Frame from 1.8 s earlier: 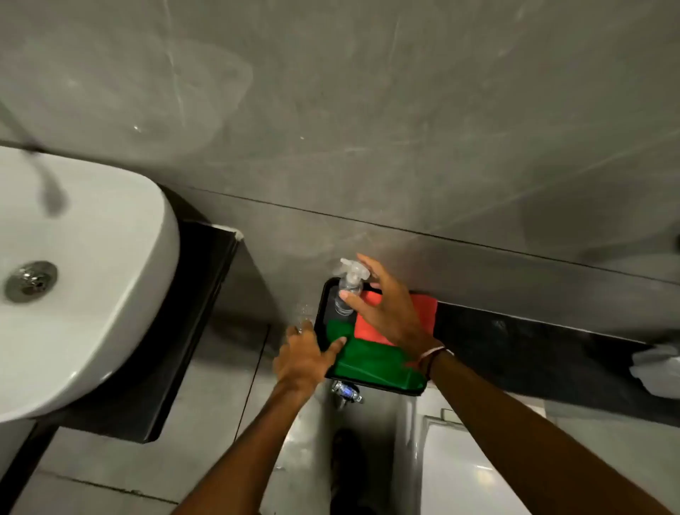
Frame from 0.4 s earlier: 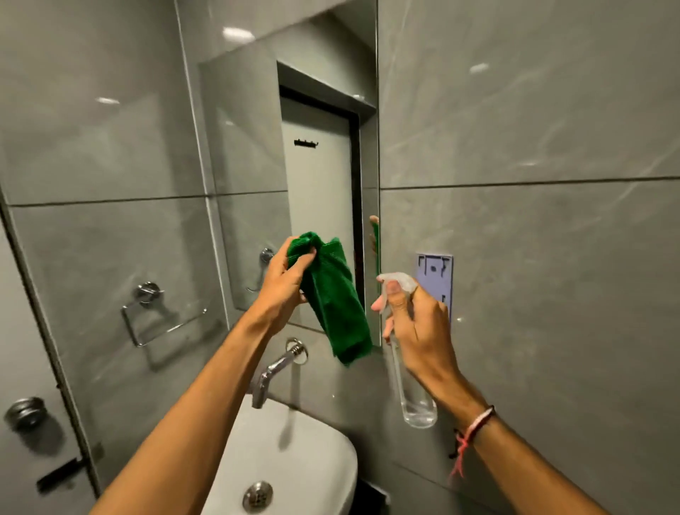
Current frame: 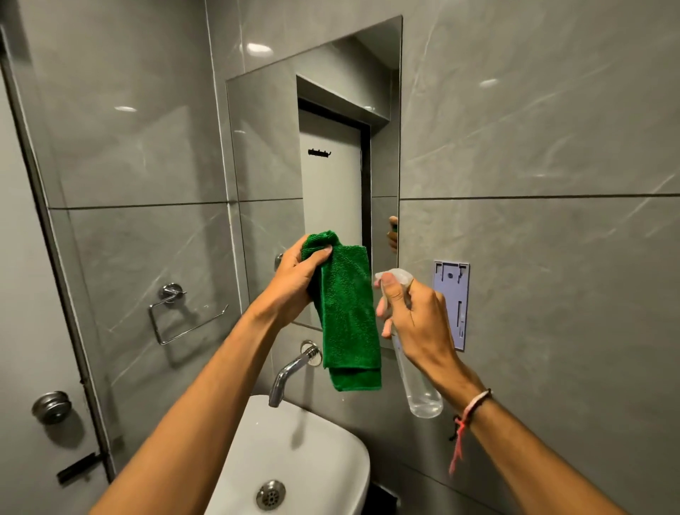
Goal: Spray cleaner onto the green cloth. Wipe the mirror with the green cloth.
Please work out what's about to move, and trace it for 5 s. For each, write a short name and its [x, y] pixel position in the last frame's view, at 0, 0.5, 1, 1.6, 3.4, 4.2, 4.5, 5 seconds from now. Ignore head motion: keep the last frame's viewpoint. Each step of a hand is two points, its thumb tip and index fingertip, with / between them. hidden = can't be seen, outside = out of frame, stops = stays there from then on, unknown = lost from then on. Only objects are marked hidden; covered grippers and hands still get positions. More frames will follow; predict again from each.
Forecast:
green cloth: [346, 310] [364, 327] [409, 399] [415, 459] [333, 235] [343, 59] [259, 119] [273, 289]
clear spray bottle: [412, 356] [436, 429] outside outside hidden hidden hidden hidden
left hand: [333, 250]/[338, 242] [351, 268]/[356, 261] [395, 343]/[399, 335] [404, 411]/[409, 406] [296, 207]/[337, 206] [334, 36]/[322, 10] [242, 104]/[229, 96] [256, 286]/[245, 289]
right hand: [388, 272]/[374, 286] [411, 350]/[398, 365] [467, 482]/[463, 470] outside [389, 186]/[402, 149] [410, 99]/[419, 53] [405, 99]/[415, 53] [401, 98]/[413, 53]

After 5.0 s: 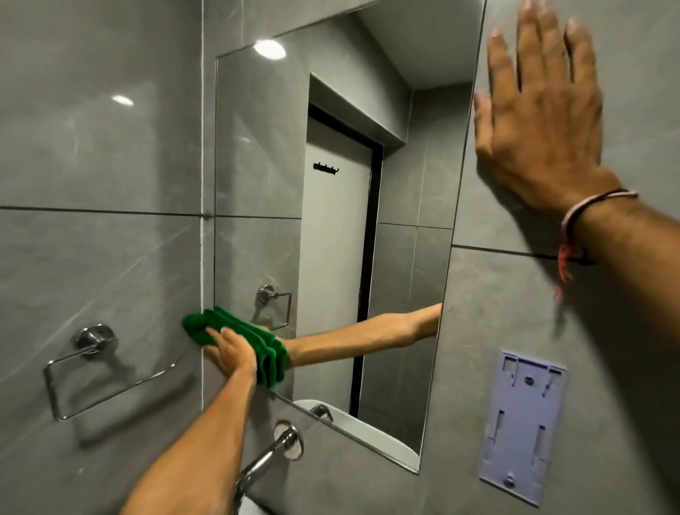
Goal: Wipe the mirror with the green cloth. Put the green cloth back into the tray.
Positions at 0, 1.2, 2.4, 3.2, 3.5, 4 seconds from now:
green cloth: [246, 340] [303, 378] outside outside outside outside
left hand: [224, 333]/[211, 333] [293, 376]/[270, 369] outside/[580, 511] outside outside outside
right hand: [480, 87]/[511, 13] [522, 142]/[540, 76] outside outside outside outside

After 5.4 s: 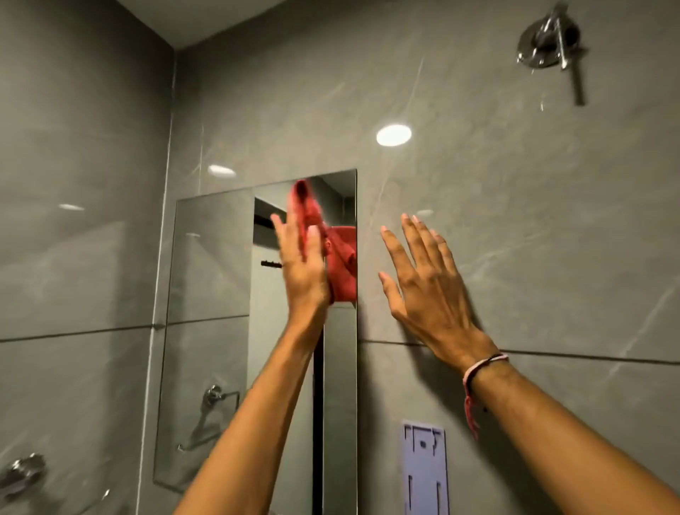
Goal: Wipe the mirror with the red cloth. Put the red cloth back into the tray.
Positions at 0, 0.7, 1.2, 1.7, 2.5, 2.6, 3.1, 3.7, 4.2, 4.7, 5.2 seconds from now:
red cloth: [317, 239] [217, 202] [169, 429] [211, 351] [196, 414] [195, 456] [235, 471] [264, 301] [276, 472] [429, 495] outside
left hand: [313, 228]/[286, 199] [234, 201]/[221, 180] [175, 427]/[154, 420] [228, 344]/[194, 333] [206, 414]/[189, 396] [197, 457]/[182, 441] [239, 477]/[219, 464] [267, 305]/[251, 283] [274, 475]/[261, 450] outside/[410, 388] outside
right hand: [384, 275]/[391, 227] [372, 250]/[375, 214] [365, 252]/[369, 216] [370, 250]/[373, 214] [373, 250]/[387, 212] unknown

